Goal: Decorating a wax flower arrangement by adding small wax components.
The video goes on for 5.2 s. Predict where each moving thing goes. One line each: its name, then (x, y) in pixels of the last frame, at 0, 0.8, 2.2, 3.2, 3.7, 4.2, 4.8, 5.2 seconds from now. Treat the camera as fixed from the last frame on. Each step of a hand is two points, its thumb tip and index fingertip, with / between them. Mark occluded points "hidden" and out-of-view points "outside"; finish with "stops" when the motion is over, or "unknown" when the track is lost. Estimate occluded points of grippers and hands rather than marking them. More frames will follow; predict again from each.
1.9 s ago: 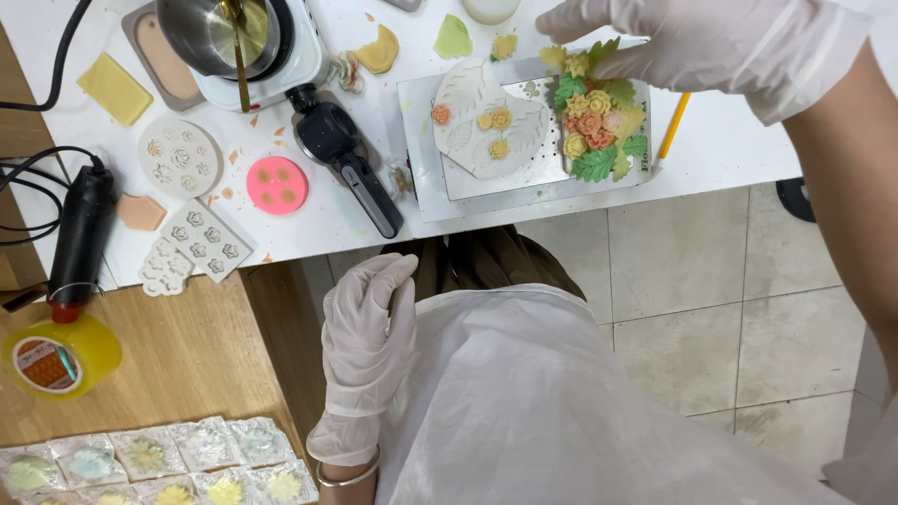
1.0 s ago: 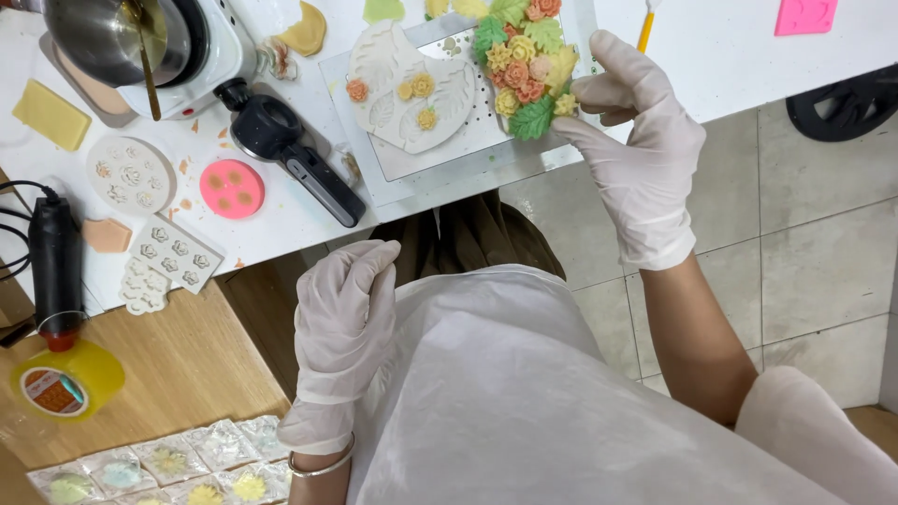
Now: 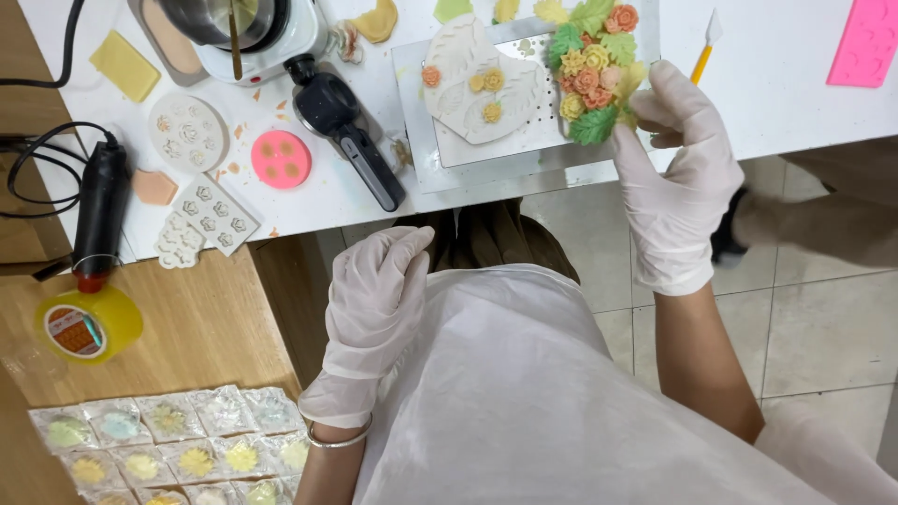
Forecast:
small orange wax rose: (431, 76) (431, 76) (635, 156) (642, 105) (619, 108) hidden hidden hidden
small yellow wax flower: (627, 118) (617, 135) hidden (619, 129) (619, 129) hidden hidden hidden
left hand: (419, 257)/(426, 235) (433, 109)/(408, 50) (629, 168)/(628, 131) (501, 233)/(496, 208) (448, 242)/(443, 219) (321, 243)/(319, 221) (297, 233)/(297, 213) (291, 227)/(291, 207)
right hand: (615, 128)/(657, 80) (600, 145)/(641, 104) (619, 171)/(649, 153) (655, 128)/(661, 92) (662, 129)/(659, 105) (557, 136)/(538, 113) (580, 124)/(567, 102) (574, 85)/outside

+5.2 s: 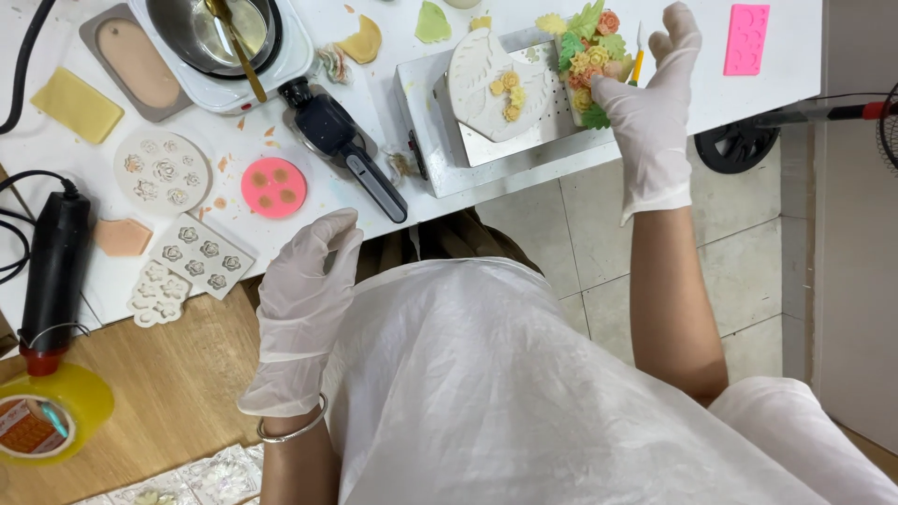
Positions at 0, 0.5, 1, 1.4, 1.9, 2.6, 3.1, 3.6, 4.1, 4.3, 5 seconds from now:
left hand: (356, 238)/(349, 218) (345, 233)/(338, 214) (346, 232)/(340, 212) (342, 234)/(336, 214) (341, 237)/(335, 218) (343, 240)/(336, 222) (343, 242)/(336, 225) (344, 242)/(334, 222) (374, 232)/(364, 220) (415, 231)/(402, 219) (504, 207)/(454, 178)
right hand: (598, 81)/(668, 5) (628, 73)/(663, 17) (619, 81)/(660, 13) (634, 72)/(668, 12) (631, 73)/(666, 10) (637, 70)/(668, 12) (639, 68)/(674, 14) (660, 67)/(696, 8) (668, 103)/(669, 94) (645, 94)/(652, 75) (789, 72)/(774, 68)

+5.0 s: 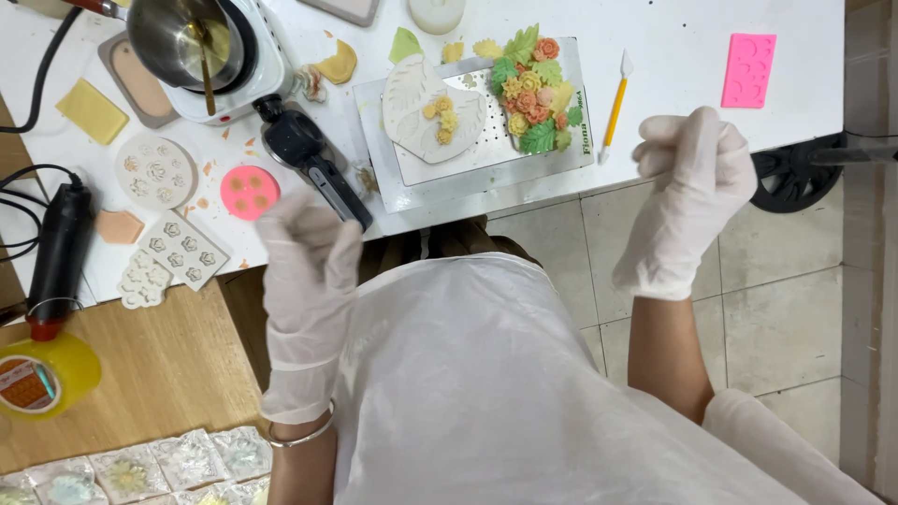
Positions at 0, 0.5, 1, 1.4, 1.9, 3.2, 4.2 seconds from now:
small orange wax rose: (561, 121) (561, 121) (561, 121) (561, 121) (561, 121) hidden (504, 144)
long gold spoon: (205, 70) (205, 70) (205, 70) (206, 30) (255, 36) (707, 109) (622, 101)
left hand: (372, 234)/(328, 202) (382, 342)/(391, 330) (184, 258)/(180, 270) (165, 259)/(161, 274) (140, 251)/(148, 256) (549, 118)/(540, 102) (500, 161)/(503, 137)
right hand: (671, 115)/(656, 110) (242, 204)/(245, 69) (192, 134)/(197, 65) outside/(201, 7) outside/(264, 5) (813, 102)/(771, 116) (727, 68)/(677, 96)

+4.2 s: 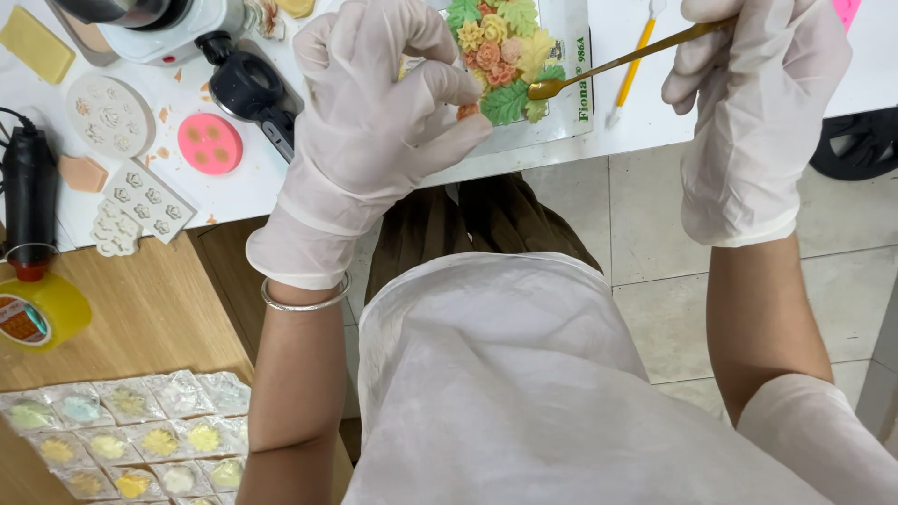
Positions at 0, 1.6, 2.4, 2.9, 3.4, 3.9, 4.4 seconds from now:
small orange wax rose: (467, 111) (412, 99) outside outside outside (241, 124) (287, 134)
long gold spoon: (638, 53) (636, 57) hidden hidden outside (597, 22) (600, 33)
left hand: (465, 130)/(459, 104) (415, 119)/(394, 92) outside outside outside (252, 136)/(220, 107) (301, 144)/(273, 121)
right hand: (777, 14)/(707, 51) (796, 24)/(728, 57) unknown

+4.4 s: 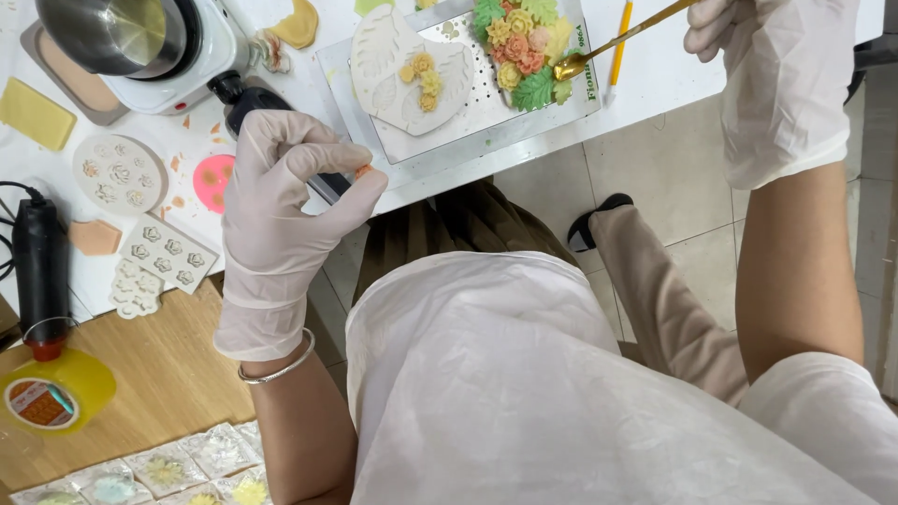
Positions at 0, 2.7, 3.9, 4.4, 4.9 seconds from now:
small orange wax rose: (363, 173) (644, 5) (702, 2) stops
long gold spoon: (638, 28) (770, 72) (645, 140) (642, 146) (648, 157)
left hand: (379, 179)/(356, 162) (590, 97)/outside (413, 209)/(409, 156) (408, 210)/(408, 155) (406, 208)/(407, 160)
right hand: outside/(724, 20) outside/(889, 57) (761, 180)/(711, 157) (754, 189)/(702, 169) (764, 201)/(714, 178)

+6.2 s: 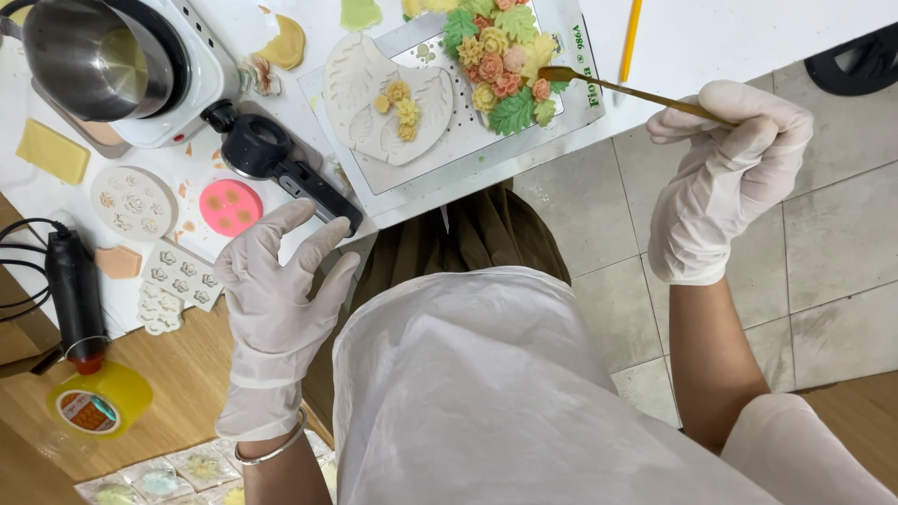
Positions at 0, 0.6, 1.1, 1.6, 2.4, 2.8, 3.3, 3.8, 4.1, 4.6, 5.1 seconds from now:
long gold spoon: (638, 94) (672, 75) (306, 32) (162, 67) (137, 62) stops
steel saucepan with wooden handle: (93, 58) (93, 58) (93, 58) (93, 58) (46, 51) (46, 51) (96, 62) stops
wax flower arrangement: (501, 65) (501, 65) (501, 65) (501, 65) (501, 65) (501, 65) (428, 50) (467, 46) (484, 46) (503, 53) (503, 53)
left hand: (354, 262)/(344, 225) (349, 256)/(341, 223) (162, 314)/(57, 288) (20, 345)/outside outside outside (113, 242)/(6, 187) (316, 216)/(269, 158) (344, 219)/(308, 160) (290, 260)/(254, 219) (239, 280)/(217, 247)
right hand: (761, 126)/(724, 109) (783, 126)/(757, 89) (282, 105)/(271, 106) (69, 122)/(80, 121) (362, 210)/(377, 178) (393, 82)/outside (444, 97)/outside (467, 105)/outside (477, 113)/outside (380, 143)/(382, 100) (372, 159)/(374, 124)

